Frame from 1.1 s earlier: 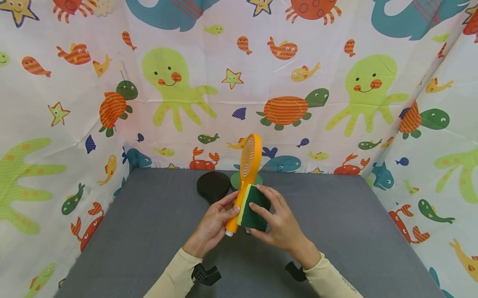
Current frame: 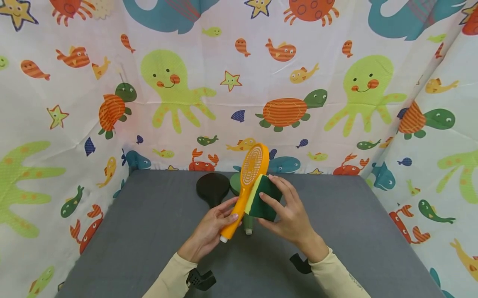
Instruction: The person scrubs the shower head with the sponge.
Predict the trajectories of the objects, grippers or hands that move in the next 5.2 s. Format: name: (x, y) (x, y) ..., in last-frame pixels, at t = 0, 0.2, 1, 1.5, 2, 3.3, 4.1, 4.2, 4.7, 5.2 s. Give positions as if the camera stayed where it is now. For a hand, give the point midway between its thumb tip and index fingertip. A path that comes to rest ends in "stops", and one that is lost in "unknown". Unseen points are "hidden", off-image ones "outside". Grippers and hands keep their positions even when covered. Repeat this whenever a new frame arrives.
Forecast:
orange shower head: (247, 185) (247, 186) (248, 188) (248, 190) (247, 193) (246, 200) (248, 204) (248, 204) (244, 198) (243, 192)
green and yellow sponge: (264, 198) (266, 196) (266, 197) (274, 192) (278, 189) (285, 190) (291, 189) (291, 189) (284, 188) (281, 192)
left hand: (242, 205) (241, 206) (241, 206) (239, 209) (236, 212) (232, 217) (231, 221) (230, 220) (234, 217) (235, 210)
right hand: (259, 205) (262, 202) (263, 204) (270, 200) (275, 196) (284, 197) (291, 191) (290, 191) (283, 194) (276, 197)

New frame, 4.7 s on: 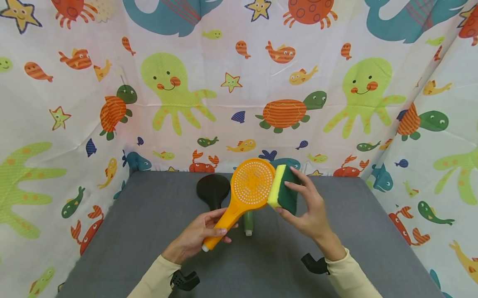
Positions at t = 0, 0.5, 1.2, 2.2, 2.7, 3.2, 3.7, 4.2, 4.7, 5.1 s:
orange shower head: (243, 199) (243, 192) (245, 195) (249, 189) (249, 194) (251, 193) (251, 195) (248, 196) (248, 195) (252, 198)
green and yellow sponge: (284, 189) (280, 192) (279, 192) (275, 190) (280, 185) (275, 192) (280, 185) (271, 189) (272, 188) (276, 179)
left hand: (233, 217) (235, 210) (237, 214) (242, 209) (240, 215) (244, 214) (243, 216) stops
right hand: (282, 195) (276, 198) (273, 197) (269, 196) (274, 191) (267, 198) (273, 191) (265, 195) (265, 193) (270, 185)

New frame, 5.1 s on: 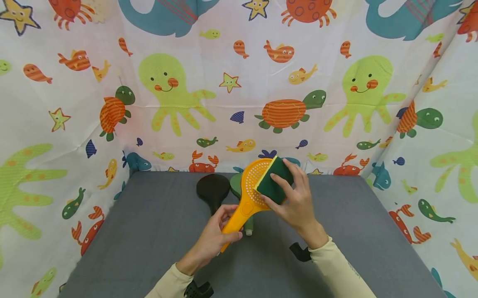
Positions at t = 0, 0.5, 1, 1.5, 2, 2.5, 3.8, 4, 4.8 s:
orange shower head: (250, 199) (249, 199) (250, 201) (248, 205) (245, 211) (244, 184) (241, 185) (240, 186) (240, 181)
green and yellow sponge: (274, 180) (267, 182) (267, 183) (261, 185) (256, 188) (255, 196) (271, 192) (268, 193) (254, 198)
left hand: (243, 219) (246, 217) (246, 219) (247, 220) (245, 218) (243, 214) (238, 206) (236, 201) (234, 195)
right hand: (268, 186) (260, 188) (261, 189) (255, 191) (251, 195) (249, 203) (266, 198) (263, 200) (249, 205)

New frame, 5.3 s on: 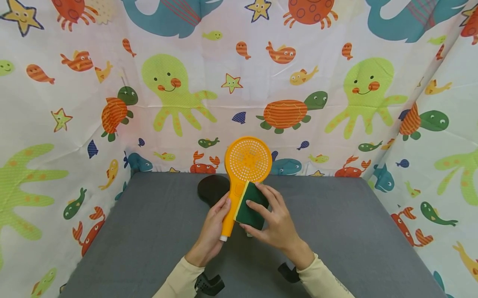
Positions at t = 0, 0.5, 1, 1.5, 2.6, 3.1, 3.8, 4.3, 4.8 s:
green and yellow sponge: (252, 205) (246, 216) (247, 215) (253, 201) (244, 221) (250, 211) (253, 212) (246, 222) (248, 214)
right hand: (246, 213) (239, 225) (241, 223) (248, 209) (239, 230) (246, 219) (247, 221) (241, 230) (243, 223)

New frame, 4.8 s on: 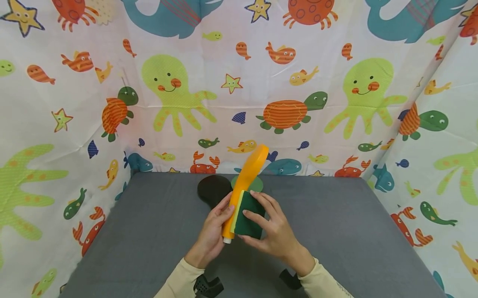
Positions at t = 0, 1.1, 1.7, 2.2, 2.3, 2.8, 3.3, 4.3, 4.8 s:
orange shower head: (245, 184) (246, 187) (249, 190) (252, 190) (253, 190) (263, 190) (275, 190) (281, 196) (281, 196)
green and yellow sponge: (248, 214) (256, 206) (273, 192) (289, 189) (293, 190) (309, 199) (320, 205) (323, 213) (323, 213)
left hand: (236, 196) (239, 200) (241, 202) (242, 203) (244, 203) (259, 201) (274, 200) (282, 203) (283, 201)
right hand: (243, 223) (251, 214) (269, 201) (285, 195) (289, 196) (304, 203) (313, 208) (318, 216) (318, 216)

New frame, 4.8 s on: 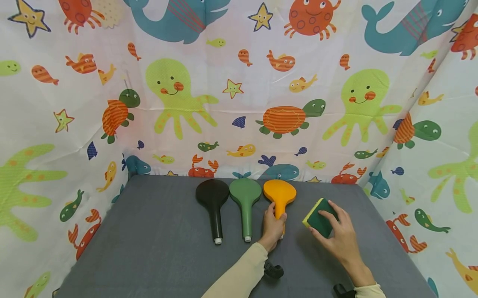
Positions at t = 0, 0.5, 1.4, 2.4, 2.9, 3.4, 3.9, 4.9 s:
green and yellow sponge: (321, 218) (322, 218) (317, 215) (296, 209) (289, 212) (287, 212) (285, 212) (288, 209)
left hand: (281, 206) (282, 209) (278, 211) (247, 212) (250, 215) (247, 217) (248, 218) (243, 215)
right hand: (315, 221) (317, 221) (313, 219) (292, 214) (285, 216) (284, 217) (281, 216) (284, 213)

